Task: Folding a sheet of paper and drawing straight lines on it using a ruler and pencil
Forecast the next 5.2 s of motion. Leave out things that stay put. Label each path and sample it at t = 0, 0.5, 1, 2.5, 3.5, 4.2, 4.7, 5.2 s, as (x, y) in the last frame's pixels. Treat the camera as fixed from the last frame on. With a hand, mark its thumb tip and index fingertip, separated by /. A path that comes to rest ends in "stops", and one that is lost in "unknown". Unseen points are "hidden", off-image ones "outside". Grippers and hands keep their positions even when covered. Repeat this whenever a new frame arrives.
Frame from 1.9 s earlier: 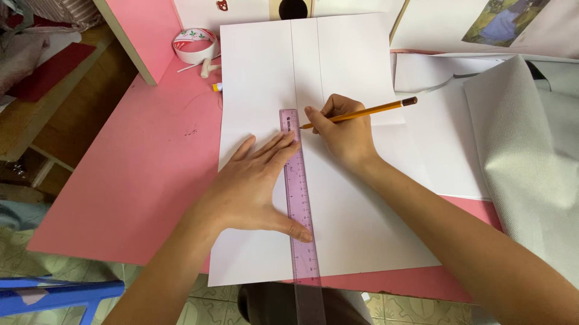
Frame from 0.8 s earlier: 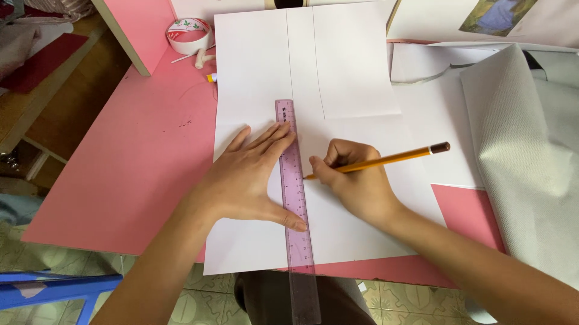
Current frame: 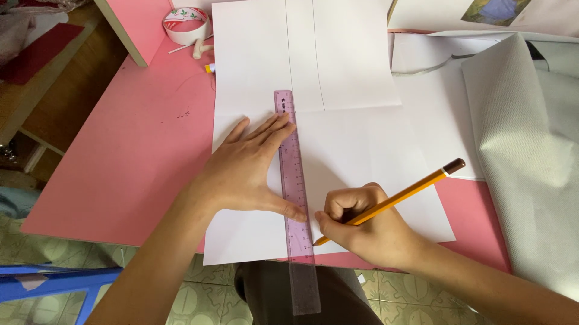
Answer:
transparent pink ruler: (294, 186) (288, 187) (285, 182) (292, 199) (293, 198) (293, 197) (293, 198) (294, 203)
orange pencil: (389, 203) (415, 165) (449, 149) (353, 89) (353, 89) (352, 91) (345, 102) (384, 186)
left hand: (303, 222)/(291, 123) (296, 216)/(290, 128) (274, 198)/(301, 171) (302, 226)/(288, 125) (303, 224)/(289, 123) (303, 224)/(289, 124) stops
right hand: (316, 215)/(356, 221) (348, 159)/(371, 182) (392, 127)/(406, 148) (307, 83)/(319, 105) (306, 88)/(317, 104) (305, 88)/(315, 104) (303, 95)/(315, 111) (318, 177)/(340, 198)

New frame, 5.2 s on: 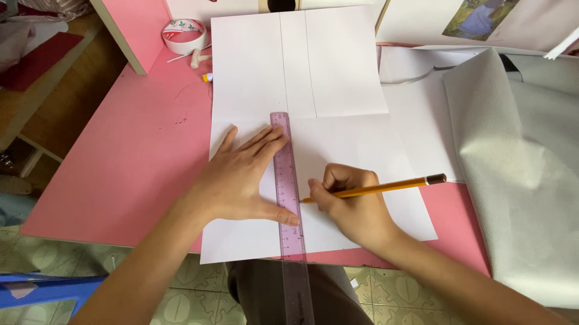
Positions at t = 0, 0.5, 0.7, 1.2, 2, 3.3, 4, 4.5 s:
transparent pink ruler: (289, 206) (289, 205) (289, 206) (290, 208) (324, 193) stops
orange pencil: (373, 190) (371, 205) (367, 205) (430, 126) (423, 124) (424, 196) (416, 205) (419, 197)
left hand: (296, 226)/(285, 136) (298, 224)/(286, 137) (297, 224)/(286, 136) (297, 225)/(287, 137) (334, 216)/(317, 126) stops
right hand: (311, 181)/(332, 201) (313, 217)/(346, 228) (312, 218)/(344, 229) (376, 106)/(389, 136) (365, 111)/(374, 135) (348, 203)/(383, 220) (343, 216)/(382, 230) (344, 205)/(373, 225)

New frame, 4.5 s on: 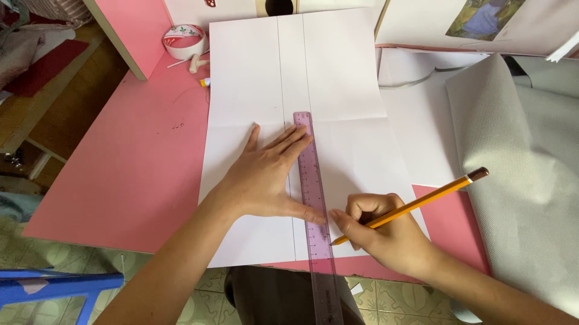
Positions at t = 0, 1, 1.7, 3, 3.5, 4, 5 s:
orange pencil: (409, 207) (367, 102) (369, 101) (369, 102) (366, 107) (402, 186) (390, 203)
right hand: (333, 213)/(362, 234) (322, 102)/(334, 116) (322, 100)/(334, 115) (323, 103)/(335, 117) (320, 106)/(333, 119) (331, 185)/(357, 203) (333, 230)/(360, 241)

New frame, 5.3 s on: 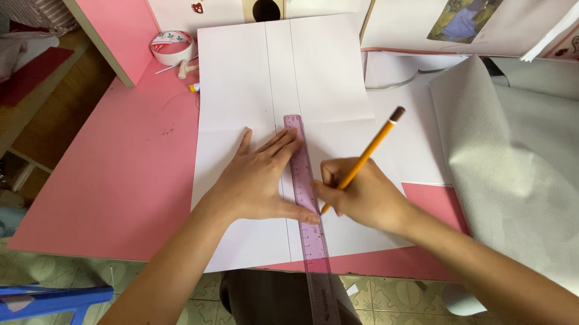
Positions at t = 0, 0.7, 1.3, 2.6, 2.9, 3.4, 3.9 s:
transparent pink ruler: (307, 206) (301, 202) (208, 160) (101, 163) stops
orange pencil: (362, 161) (379, 96) (415, 123) (407, 114) (413, 107) (394, 135) (361, 172)
large white paper sheet with pencil lines: (288, 125) (288, 125) (288, 125) (290, 125) (282, 134) (289, 227) (283, 223)
left hand: (317, 225)/(299, 137) (311, 216)/(296, 134) (223, 163)/(231, 145) (272, 127)/(249, 106) (265, 142)/(213, 113) (266, 218)/(271, 160) (232, 198)/(237, 165)
right hand: (315, 185)/(339, 195) (325, 87)/(330, 110) (371, 112)/(361, 109) (386, 112)/(377, 101) (401, 99)/(387, 81) (381, 115)/(373, 110) (345, 161)/(343, 144)

